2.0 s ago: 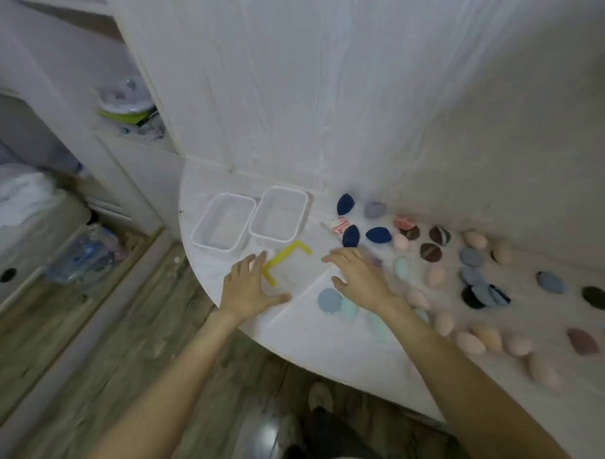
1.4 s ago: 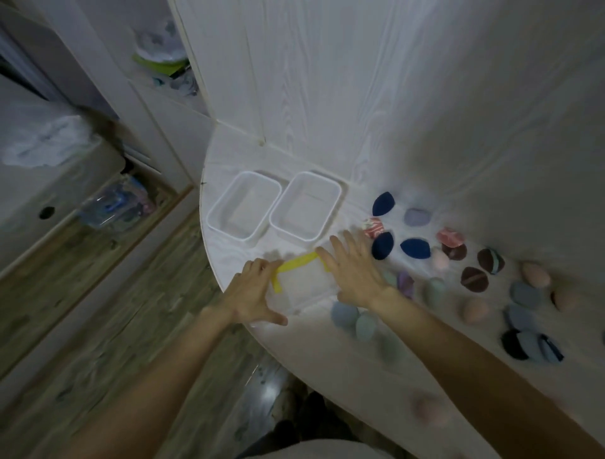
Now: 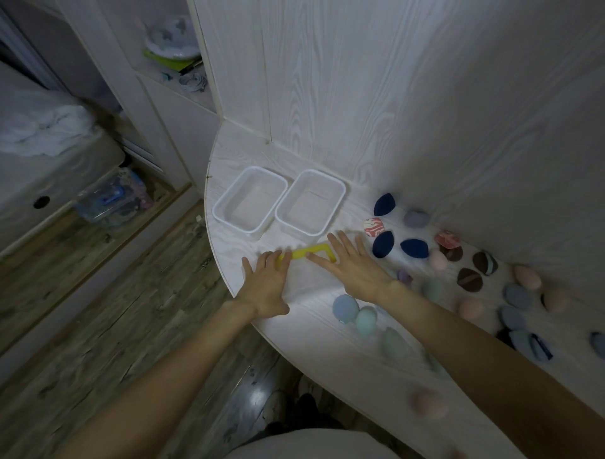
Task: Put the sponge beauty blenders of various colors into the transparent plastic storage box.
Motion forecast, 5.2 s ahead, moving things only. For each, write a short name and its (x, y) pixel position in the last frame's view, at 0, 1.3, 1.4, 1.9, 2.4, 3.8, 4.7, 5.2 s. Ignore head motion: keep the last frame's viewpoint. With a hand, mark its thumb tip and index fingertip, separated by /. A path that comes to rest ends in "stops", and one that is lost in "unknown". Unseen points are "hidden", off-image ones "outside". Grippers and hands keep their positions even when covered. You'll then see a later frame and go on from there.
pale pink egg sponge: (429, 404) (429, 404) (429, 404) (435, 406) (431, 385) (423, 382) stops
pale pink egg sponge: (458, 453) (458, 453) (458, 453) outside (466, 405) stops
flat blue puff: (511, 318) (511, 318) (511, 318) (511, 318) (511, 318) (522, 311) (256, 287) hidden
flat blue puff with dark back: (540, 347) (540, 347) (540, 347) (540, 347) (540, 347) (562, 340) (296, 265) (284, 272)
left hand: (286, 307)/(289, 247) (336, 297)/(342, 273) (365, 308)/(375, 284) (442, 417)/(444, 385) (439, 387)/(432, 371) (527, 310)/(515, 304) (247, 281)/(253, 284) (244, 292)/(250, 297)
right hand: (352, 274)/(310, 247) (430, 347)/(427, 330) (464, 398)/(459, 379) outside/(485, 442) (465, 418)/(468, 397) (568, 352)/(568, 330) (303, 267)/(302, 263) (289, 273)/(294, 264)

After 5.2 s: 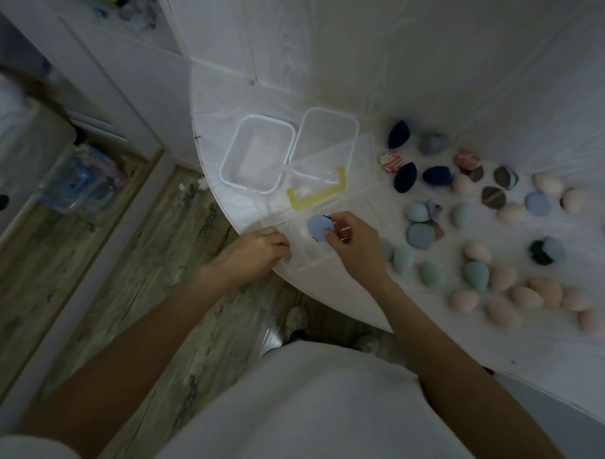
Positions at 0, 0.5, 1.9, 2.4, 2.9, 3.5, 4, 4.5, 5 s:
clear storage box with yellow handle: (331, 220) (331, 220) (340, 218) (341, 214) (339, 215) (347, 220) stops
flat blue puff with dark back: (320, 227) (297, 243) (312, 255) stops
flat blue puff: (385, 250) (385, 250) (393, 238) (308, 255) (305, 259) (311, 256) (317, 254) stops
flat blue puff: (420, 235) (420, 235) (420, 235) (420, 235) (420, 235) (420, 235) (434, 230) (450, 225) (480, 229)
flat blue puff: (554, 249) (554, 249) (554, 249) (554, 249) (554, 249) (554, 249) (554, 249) (554, 249) (570, 232)
left hand: (281, 256)/(287, 259) (287, 264)/(291, 264) (317, 274)/(303, 251) (314, 272)/(298, 253) (313, 272)/(302, 249) (372, 230)/(374, 212) (425, 244)/(426, 225) (449, 225)/(451, 216) (478, 229)/(479, 219)
right hand: (327, 227)/(329, 217) (295, 244)/(309, 253) (405, 244)/(410, 246) (322, 246)/(323, 250) (315, 259)/(318, 262) (445, 241)/(435, 237) (487, 233)/(477, 225) (496, 215)/(490, 208) (575, 237)/(574, 227)

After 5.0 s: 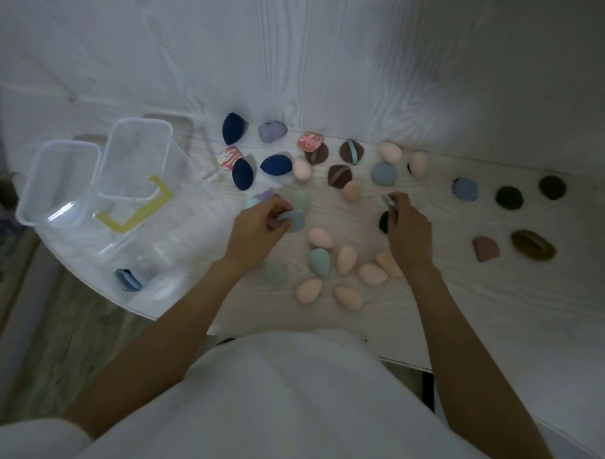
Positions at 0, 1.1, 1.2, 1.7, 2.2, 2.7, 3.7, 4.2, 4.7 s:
flat blue puff: (291, 221) (122, 264) (136, 269) hidden hidden hidden hidden (170, 267) hidden
flat blue puff: (389, 203) (141, 255) (147, 251) (135, 257) (138, 273) hidden hidden (176, 264) hidden
flat blue puff: (383, 174) (383, 174) (383, 174) (383, 174) (383, 174) (383, 174) (391, 176) (390, 183) (124, 250)
flat blue puff with dark back: (465, 189) (465, 189) (465, 189) (465, 189) (465, 189) (465, 189) (460, 189) (438, 213) (224, 246)
left hand: (288, 221)/(288, 211) (111, 263)/(121, 260) (123, 265)/(137, 265) (127, 275)/(138, 271) (123, 269)/(132, 265) (125, 246)/(142, 240) (386, 175)/(381, 163) (389, 184)/(391, 180) (114, 253)/(117, 243)
right hand: (393, 207)/(395, 196) (151, 253)/(155, 250) (157, 251)/(161, 246) (144, 259)/(152, 257) (144, 271)/(153, 275) (157, 276)/(163, 267) (459, 193)/(456, 185) (437, 216)/(442, 210) (229, 249)/(233, 247)

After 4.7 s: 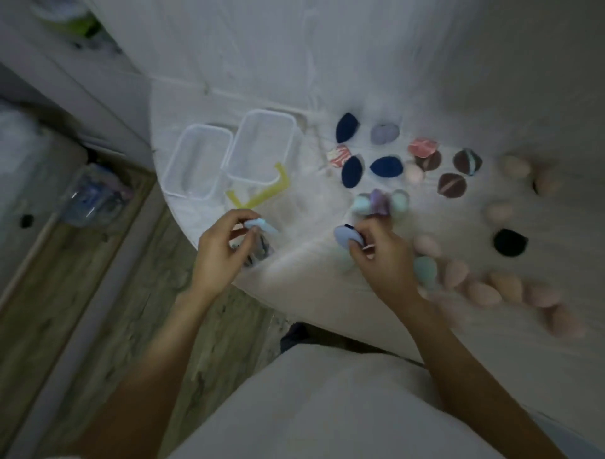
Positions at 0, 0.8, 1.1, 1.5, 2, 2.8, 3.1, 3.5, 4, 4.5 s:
flat blue puff: (261, 225) (219, 220) (230, 218) (236, 218) (250, 222) (248, 237) (260, 218) (258, 231) (254, 244) (254, 248)
flat blue puff with dark back: (348, 237) (249, 241) (251, 242) (250, 245) (247, 246) (242, 248) (246, 252) (249, 255) hidden hidden
left hand: (255, 226)/(259, 218) (214, 218)/(218, 213) (224, 216)/(228, 209) (232, 217)/(237, 211) (248, 219)/(257, 216) (237, 224)/(244, 219) (241, 257)/(252, 243) (243, 256)/(249, 245) (245, 252)/(250, 246) (243, 250)/(251, 246)
right hand: (352, 240)/(356, 240) (253, 238)/(260, 241) (263, 238)/(268, 240) (260, 247)/(258, 238) (251, 262)/(248, 244) (252, 231)/(259, 230) (268, 225)/(269, 229) (264, 239)/(271, 239) (257, 247)/(267, 240) (261, 242)/(261, 237)

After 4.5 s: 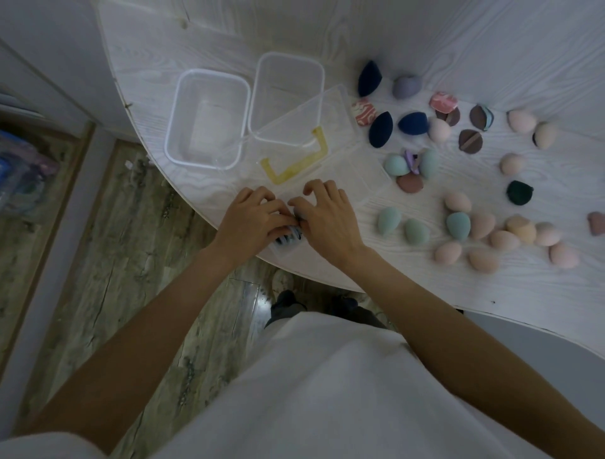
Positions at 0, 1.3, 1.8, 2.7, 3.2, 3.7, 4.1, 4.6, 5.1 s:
red and white striped puff: (363, 112) (363, 112) (348, 139) (313, 200) (309, 215) (304, 212) (301, 210) (310, 204) (310, 204)
pink patterned puff: (443, 102) (443, 102) (449, 94) (348, 181) (345, 184) (315, 197) (307, 205) (315, 201) (315, 201)
left hand: (288, 225)/(293, 220) (384, 118)/(397, 104) (375, 104)/(373, 101) (315, 203)/(319, 197) (302, 203)/(301, 205) (300, 204)/(298, 204) (297, 200)/(298, 199) (307, 200)/(303, 198) (310, 236)/(310, 203)
right hand: (305, 213)/(302, 209) (443, 144)/(434, 136) (438, 100)/(434, 103) (358, 182)/(355, 164) (351, 188)/(359, 179) (318, 201)/(329, 205) (314, 203)/(321, 214) (349, 186)/(347, 186) (409, 172)/(420, 188)

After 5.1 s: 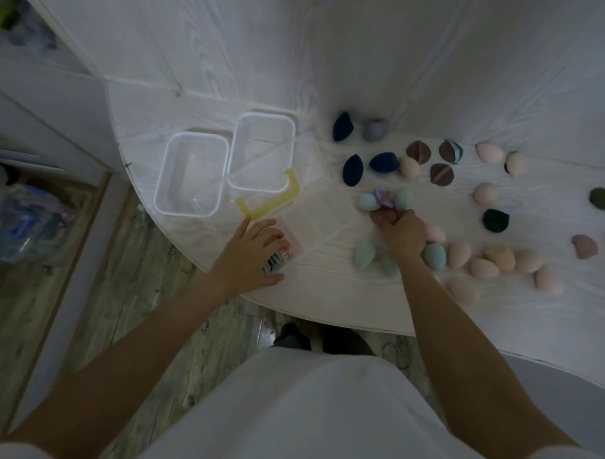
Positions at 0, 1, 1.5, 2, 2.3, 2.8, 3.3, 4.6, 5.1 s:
clear storage box with yellow handle: (298, 225) (309, 214) (308, 213) (299, 223) (299, 223) (299, 223) (299, 223) (307, 211) (304, 211)
flat dusty rose puff: (383, 216) (299, 236) (301, 238) (304, 236) (305, 235) (305, 235) (305, 235) hidden hidden
flat dusty rose puff: (584, 246) (584, 246) (584, 246) (584, 246) (584, 246) (591, 241) (523, 247) (300, 233) (302, 235)
left hand: (285, 274)/(285, 242) (301, 265)/(293, 235) (301, 269)/(295, 239) (389, 238)/(392, 228) (517, 267)/(513, 253) (532, 268)/(531, 249) (480, 256)/(483, 243) (307, 257)/(295, 237) (306, 260)/(291, 237)
right hand: (380, 208)/(394, 222) (304, 231)/(310, 243) (307, 244)/(305, 242) (417, 252)/(410, 242) (572, 286)/(564, 278) (591, 244)/(591, 238) (531, 249)/(526, 243) (303, 227)/(312, 235) (309, 237)/(312, 241)

